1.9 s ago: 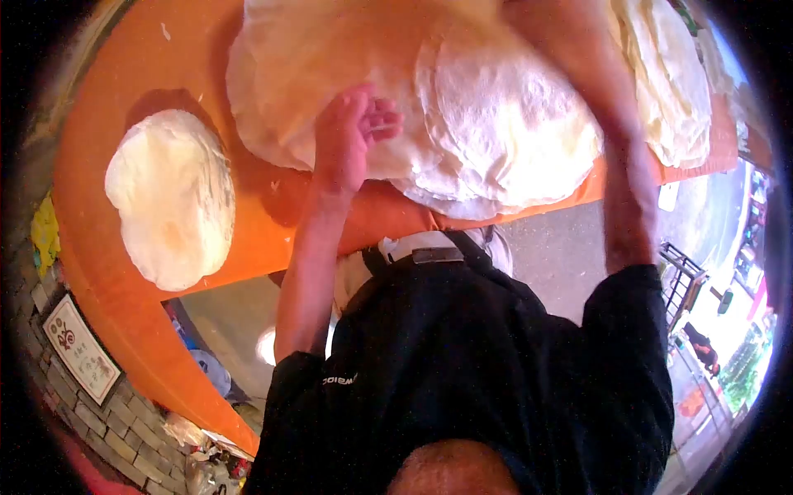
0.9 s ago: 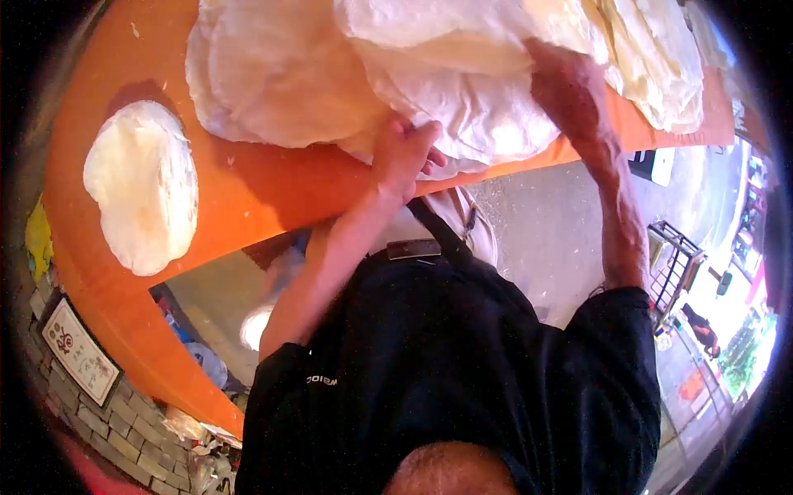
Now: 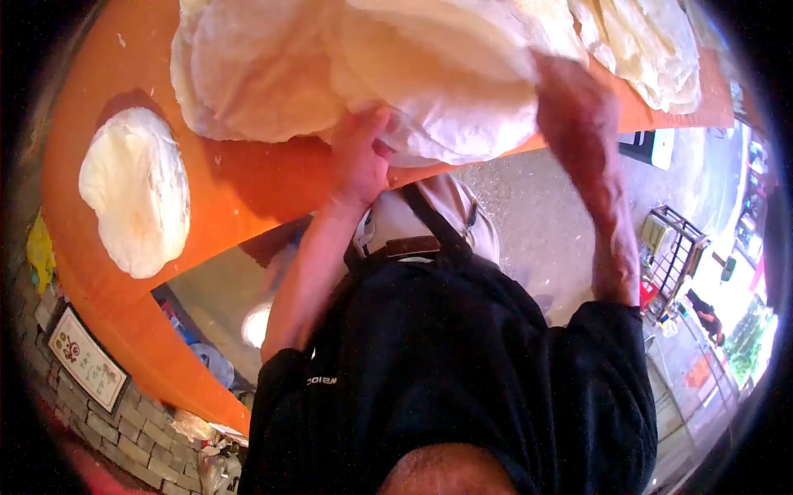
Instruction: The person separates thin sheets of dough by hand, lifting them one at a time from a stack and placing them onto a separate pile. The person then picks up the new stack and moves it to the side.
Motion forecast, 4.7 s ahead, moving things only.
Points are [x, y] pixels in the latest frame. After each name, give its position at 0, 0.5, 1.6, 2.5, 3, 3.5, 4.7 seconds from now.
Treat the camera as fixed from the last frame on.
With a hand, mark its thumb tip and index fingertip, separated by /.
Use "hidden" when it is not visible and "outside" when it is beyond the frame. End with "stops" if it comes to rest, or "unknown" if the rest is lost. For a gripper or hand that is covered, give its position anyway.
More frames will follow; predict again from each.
bunch of thin round dough sheets: [446, 43] [434, 51] [383, 63] [279, 26] [265, 54] outside outside
left hand: [378, 117]/[381, 105] [392, 110]/[398, 100] [345, 142]/[357, 125] [266, 128]/[279, 122] [261, 127]/[278, 116] [239, 131]/[258, 123] [273, 48]/[278, 48]
right hand: [540, 83]/[524, 60] [461, 118]/[456, 87] [380, 175]/[384, 143] [319, 62]/[320, 58] [274, 130]/[264, 108] outside outside

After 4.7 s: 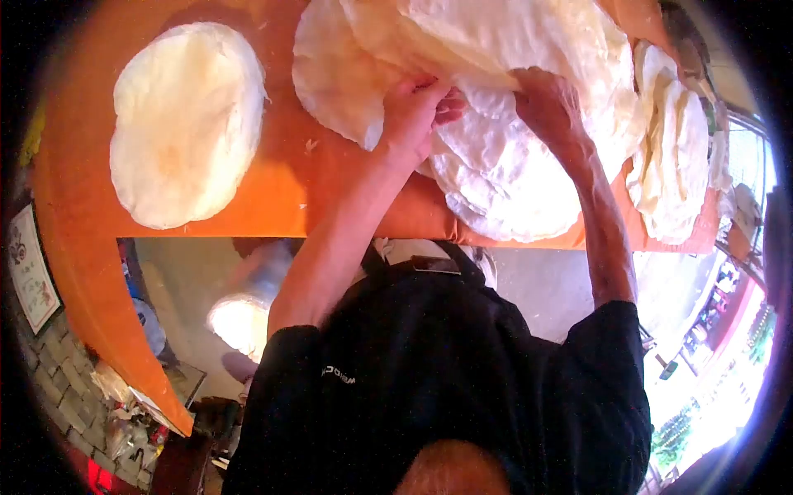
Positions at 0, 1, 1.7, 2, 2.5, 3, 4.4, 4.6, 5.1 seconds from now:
bunch of thin round dough sheets: [502, 35] [527, 34] [547, 57] [554, 59] [534, 95] [528, 101] [617, 130] [640, 126] [530, 99]
left hand: [443, 84]/[444, 86] [457, 89]/[460, 90] [504, 96]/[509, 102] [512, 88]/[516, 89] [446, 92]/[463, 93] [454, 114]/[466, 106] [454, 127]/[458, 115] [457, 127]/[464, 113] [463, 124]/[469, 114]
right hand: [520, 82]/[512, 69] [543, 67]/[535, 55] [561, 111]/[554, 96] [514, 108]/[525, 69] [534, 176]/[527, 157] [500, 162]/[510, 128] [649, 131]/[648, 116] [642, 148]/[645, 138] [514, 149]/[512, 136]

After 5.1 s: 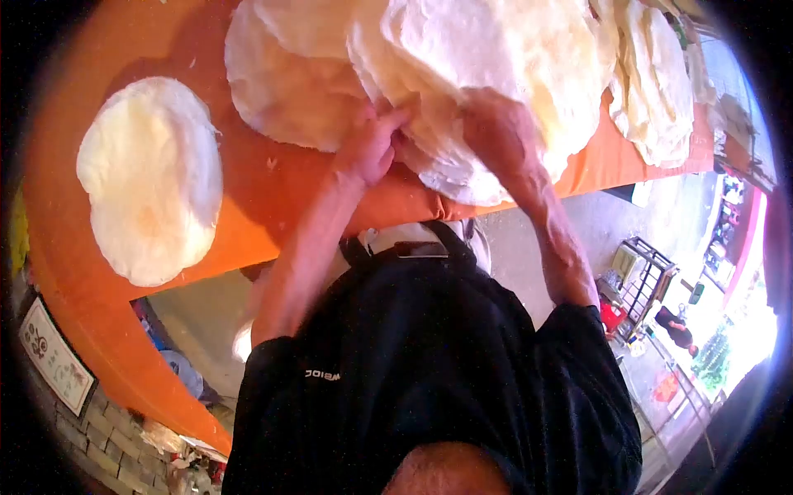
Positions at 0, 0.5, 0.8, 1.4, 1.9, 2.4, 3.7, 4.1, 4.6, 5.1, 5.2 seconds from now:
bunch of thin round dough sheets: [477, 52] [483, 55] [476, 58] [468, 46] [488, 28] [396, 101] [209, 137] [151, 202] [154, 201] [153, 180] [150, 180]
left hand: [411, 99]/[415, 86] [411, 99]/[416, 84] [413, 99]/[418, 82] [409, 106]/[417, 95] [439, 117]/[436, 105] [249, 118]/[258, 89] [122, 199]/[120, 185] [125, 259]/[119, 253] [123, 268]/[118, 262] [123, 180]/[103, 169] [122, 181]/[102, 170]
right hand: [475, 109]/[469, 96] [465, 111]/[467, 107] [456, 121]/[458, 113] [444, 104]/[456, 99] [413, 87]/[433, 61] [465, 79]/[451, 42] outside [149, 122]/[154, 118] [164, 124]/[162, 87] [175, 216]/[158, 178] [205, 172]/[199, 142]

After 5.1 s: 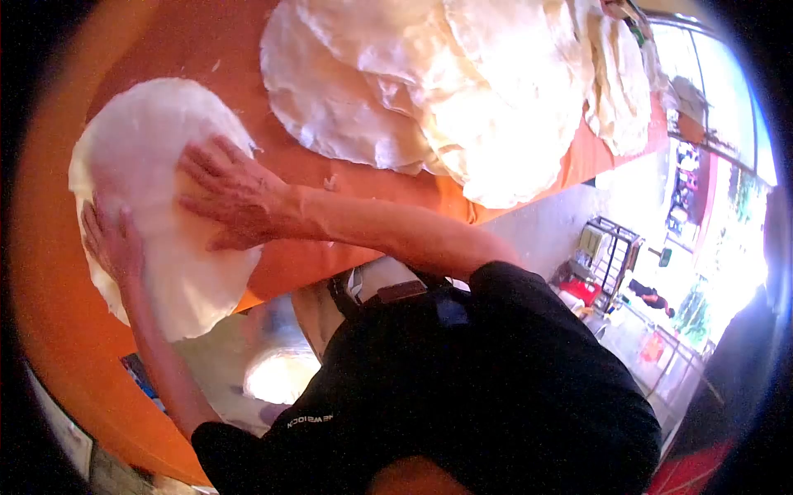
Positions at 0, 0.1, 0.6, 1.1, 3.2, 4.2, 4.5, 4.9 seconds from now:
bunch of thin round dough sheets: [508, 43] [508, 43] [526, 39] [557, 26] [550, 96] [518, 65] [635, 44] [457, 19]
left hand: [121, 208]/[95, 194] [120, 208]/[94, 195] [131, 186]/[115, 169] [405, 88]/[397, 84] [446, 126]/[449, 126] [460, 104]/[473, 103] [388, 86]/[392, 88] [405, 77]/[397, 76]
right hand: [216, 244]/[189, 197] [274, 187]/[261, 152] [521, 95]/[524, 73] [602, 47]/[603, 48] [574, 95]/[575, 97] [518, 123]/[515, 120] outside [491, 42]/[481, 39]

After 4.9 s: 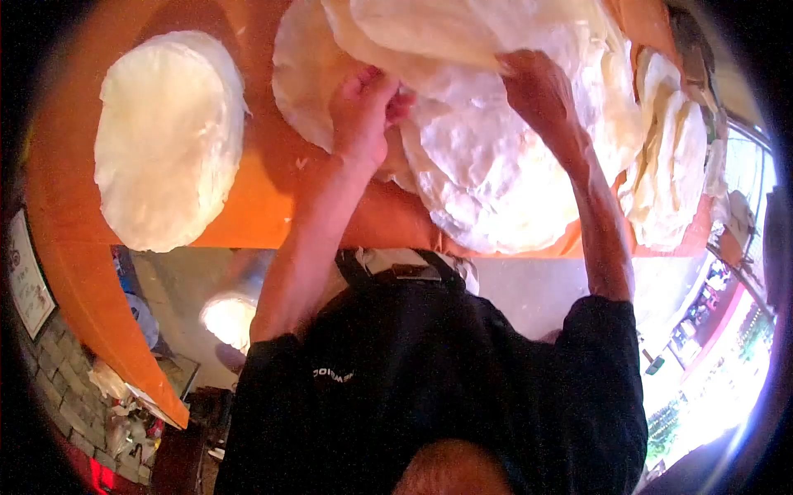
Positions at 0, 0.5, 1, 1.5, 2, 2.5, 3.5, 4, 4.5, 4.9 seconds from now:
bunch of thin round dough sheets: [465, 27] [459, 27] [462, 32] [490, 51] [451, 44] [457, 35] [512, 79] [513, 119] [641, 152] [568, 112]
left hand: [395, 80]/[391, 78] [395, 69]/[384, 64] [395, 60]/[386, 47] [403, 65]/[400, 73] [388, 52]/[414, 50] [364, 56]/[408, 52] [424, 144]/[426, 138] [455, 149]/[476, 145] [458, 161]/[461, 157] [506, 178]/[500, 169]
right hand: [513, 66]/[503, 59] [465, 52]/[456, 44] [452, 57]/[455, 40] [518, 41]/[533, 51] [504, 36]/[505, 40] [423, 49]/[427, 45] [523, 102]/[521, 98] [517, 192]/[524, 170] [678, 130]/[678, 106] [593, 136]/[597, 134]

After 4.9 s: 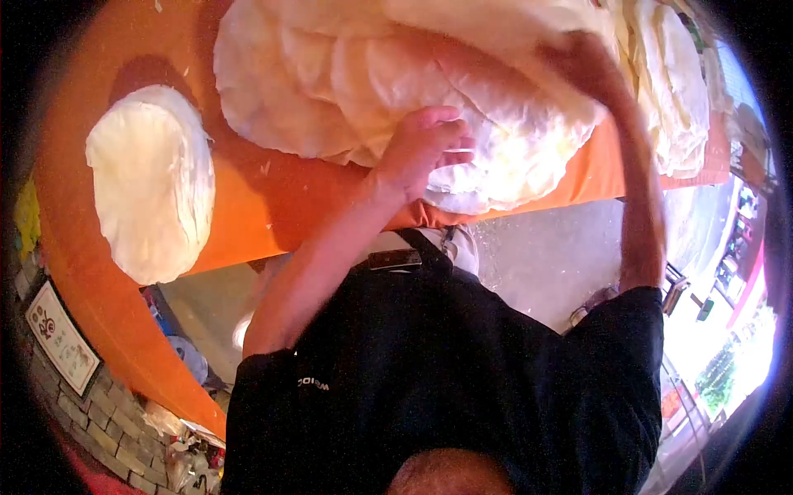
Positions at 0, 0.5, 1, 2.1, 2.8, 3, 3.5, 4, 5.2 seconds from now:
bunch of thin round dough sheets: [508, 31] [529, 52] [521, 55] [496, 76] [492, 68] [583, 72] [512, 8] [589, 18] [583, 9]
thin round dough sheet: hidden [337, 12] [337, 12] [337, 12] [337, 12] [337, 12] [337, 12] outside outside
left hand: [461, 122]/[459, 116] [489, 102]/[492, 100] [489, 98]/[494, 92] [428, 128]/[441, 119] [457, 125]/[469, 113] [413, 127]/[419, 120] [339, 49]/[341, 47] outside unknown
right hand: [545, 46]/[552, 45] [545, 105]/[534, 89] [549, 113]/[533, 84] [488, 160]/[479, 136] [468, 150]/[475, 126] [631, 71]/[633, 66] [559, 35]/[563, 33] [646, 24]/[636, 8] outside

